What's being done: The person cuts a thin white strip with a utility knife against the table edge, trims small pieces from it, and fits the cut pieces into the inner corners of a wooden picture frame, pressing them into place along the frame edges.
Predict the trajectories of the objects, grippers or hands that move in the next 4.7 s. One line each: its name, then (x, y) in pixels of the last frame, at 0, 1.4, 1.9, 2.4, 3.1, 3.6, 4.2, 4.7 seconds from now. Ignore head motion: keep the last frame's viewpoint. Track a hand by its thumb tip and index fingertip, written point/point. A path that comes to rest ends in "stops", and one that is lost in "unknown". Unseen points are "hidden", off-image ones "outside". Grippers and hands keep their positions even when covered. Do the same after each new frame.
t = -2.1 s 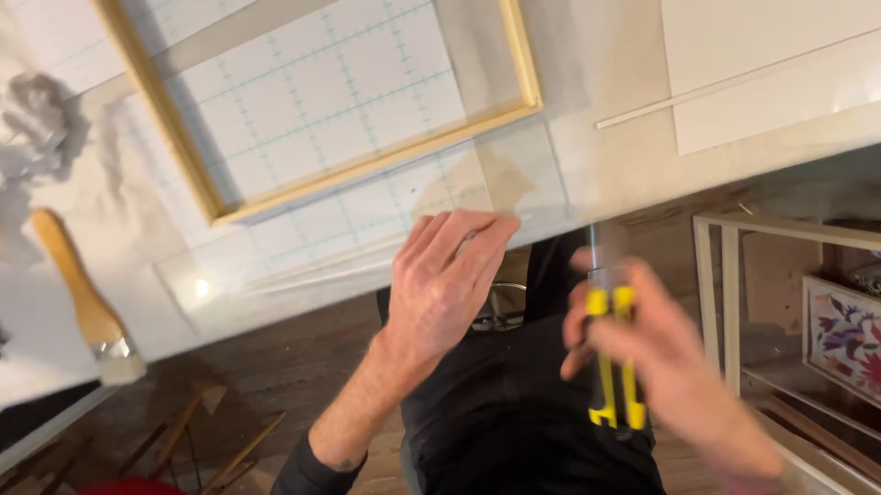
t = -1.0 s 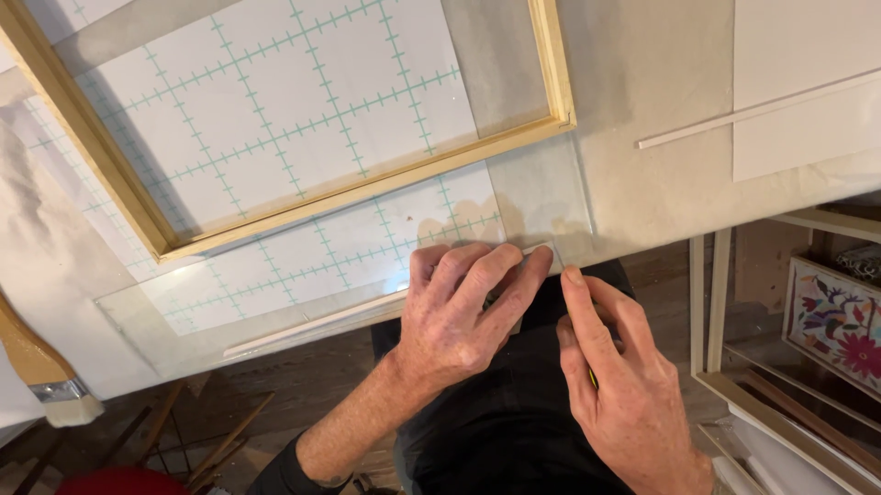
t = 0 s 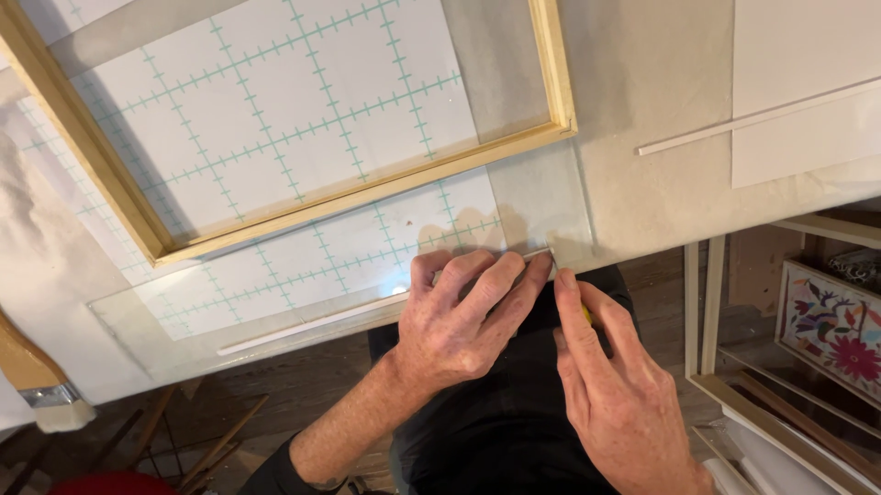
yellow and black utility knife: (589, 337) (587, 339) (588, 342) (580, 373) (589, 362) (583, 368) (592, 354) (599, 343)

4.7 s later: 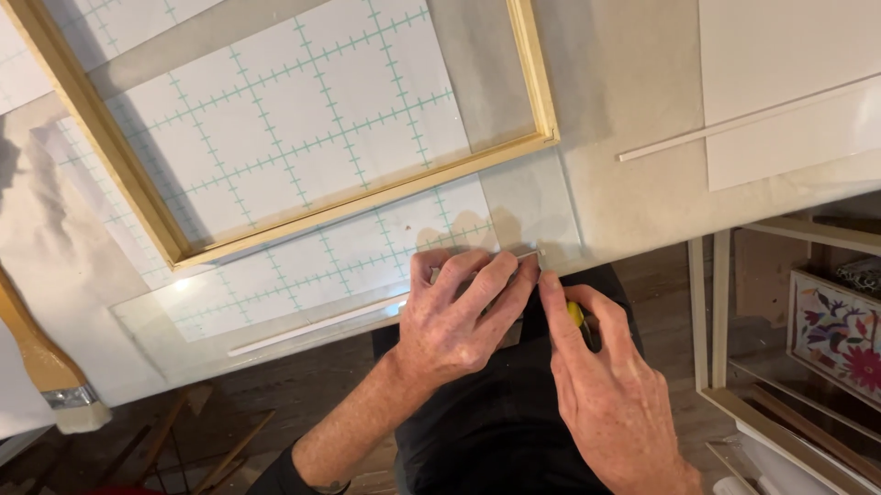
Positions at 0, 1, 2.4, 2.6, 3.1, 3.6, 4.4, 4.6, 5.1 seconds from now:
yellow and black utility knife: (585, 330) (622, 322) (822, 171) (788, 186) outside stops
thin white strip: (390, 302) (389, 317) outside outside outside (515, 310) (325, 468) (333, 480) (330, 494)
left hand: (517, 293)/(530, 262) (501, 289)/(503, 272) (510, 476)/(499, 478) outside outside outside/(266, 484) (460, 479)/(481, 454) (462, 490)/(478, 481) outside
right hand: (558, 346)/(551, 280) (565, 250)/(587, 212) (725, 158)/(705, 79) (697, 182)/(676, 105) (558, 483)/(549, 486) (676, 289)/(674, 290) (496, 463)/(497, 460) (496, 483)/(495, 476) (527, 466)/(520, 453)

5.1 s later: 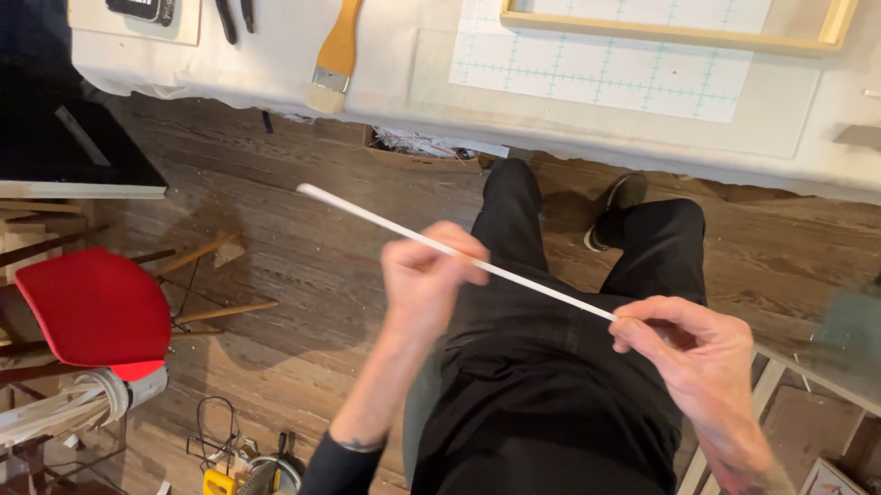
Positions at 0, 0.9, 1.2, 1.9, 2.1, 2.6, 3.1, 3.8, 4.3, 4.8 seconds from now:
thin white strip: (461, 254) (510, 266) (479, 232) (519, 255) (497, 285) (542, 289) (645, 286) (674, 156) (693, 32) (659, 23)
left hand: (474, 261)/(475, 257) (417, 228)/(423, 223) (457, 230)/(460, 219) (418, 208)/(424, 211) (380, 200)/(386, 205) (451, 245)/(456, 242) (528, 288)/(559, 261) (569, 115)/(579, 100) (571, 31)/outside (602, 50)/outside
right hand: (622, 325)/(623, 311) (603, 317)/(604, 264) (486, 255)/(478, 228) (604, 296)/(589, 285) (740, 350)/(741, 334) (534, 304)/(526, 281) (630, 309)/(620, 278) (835, 233)/(808, 210) outside (839, 39)/(844, 19)

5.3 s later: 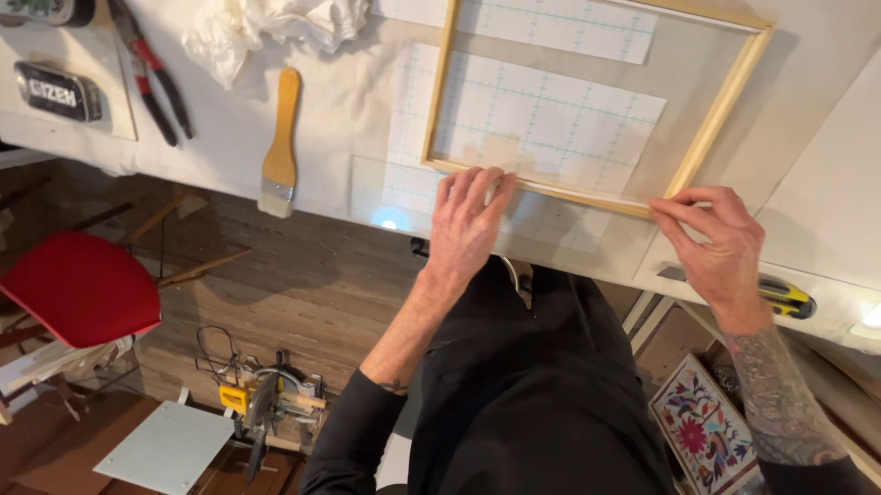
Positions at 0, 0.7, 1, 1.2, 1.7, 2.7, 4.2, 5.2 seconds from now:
thin white strip: hidden hidden hidden hidden hidden outside outside (730, 7)
wooden picture frame: (585, 96) (585, 96) (585, 96) (585, 96) (585, 96) (585, 96) (593, 68) (600, 44)
left hand: (493, 204)/(507, 172) (492, 189)/(511, 168) (488, 182)/(500, 164) (472, 180)/(482, 162) (459, 177)/(471, 163) (593, 230)/(567, 210) (563, 196)/(506, 162) (517, 98)/(492, 42)
right hand: (657, 213)/(658, 200) (658, 224)/(664, 206) (658, 221)/(663, 210) (658, 223)/(665, 210) (662, 221)/(666, 209) outside (679, 32)/(701, 9) (664, 115)/(685, 90)

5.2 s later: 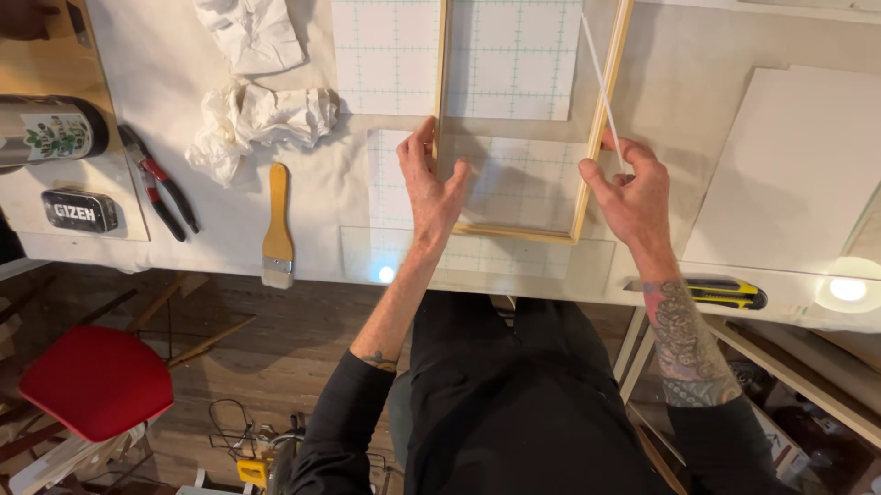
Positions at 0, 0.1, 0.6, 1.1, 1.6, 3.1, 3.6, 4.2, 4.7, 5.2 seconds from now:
yellow and black utility knife: (705, 292) (705, 292) (705, 292) (705, 292) (705, 292) (705, 292) (705, 292) (691, 297) (657, 281) (614, 264)
thin white strip: (602, 89) (601, 92) (644, 100) (642, 248) (607, 282) (542, 243) (568, 241) (574, 241) (573, 244) (552, 242)
wooden picture frame: (523, 110) (522, 109) (513, 108) (528, 144) stops
left hand: (462, 163)/(432, 120) (463, 163)/(431, 123) (438, 180)/(432, 156) (570, 282)/(568, 260) (536, 290)/(540, 277) (491, 268)/(488, 235) (545, 255)/(556, 234) (550, 252)/(568, 233) (553, 252)/(566, 240) (534, 253)/(541, 241)
right hand: (585, 163)/(601, 138) (583, 162)/(601, 137) (631, 171)/(617, 161) (701, 226)/(693, 216) (671, 294)/(668, 270) (591, 252)/(590, 236) (598, 251)/(596, 241) (687, 319)/(686, 284) (636, 279)/(647, 257) (590, 262)/(582, 245)

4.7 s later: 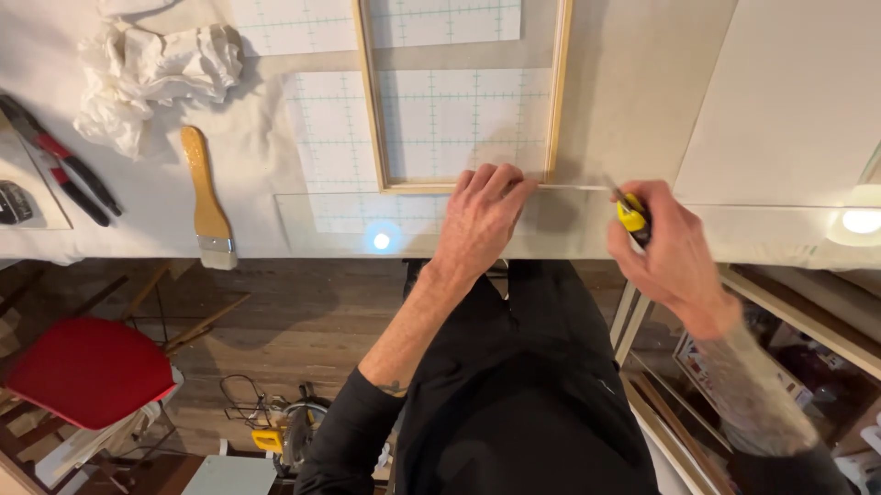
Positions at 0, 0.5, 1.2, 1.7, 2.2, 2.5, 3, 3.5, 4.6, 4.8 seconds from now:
yellow and black utility knife: (635, 220) (583, 204) (599, 202) (617, 300) (682, 332) (585, 303) (563, 297) (556, 281) stops
thin white strip: (540, 186) (514, 186) (537, 184) (537, 187) (541, 195) (542, 191) (543, 190) (537, 187) stops
left hand: (517, 197)/(530, 181) (497, 200)/(503, 185) (517, 204)/(526, 186) (516, 198)/(526, 187) (511, 198)/(526, 191) (512, 201)/(532, 189) (512, 200)/(536, 186) stops
right hand: (613, 220)/(626, 194) (558, 205)/(546, 186) (562, 211)/(558, 178) (622, 299)/(646, 252) (621, 348)/(660, 269) (552, 285)/(588, 256) (534, 285)/(559, 254) (536, 268)/(542, 241) stops

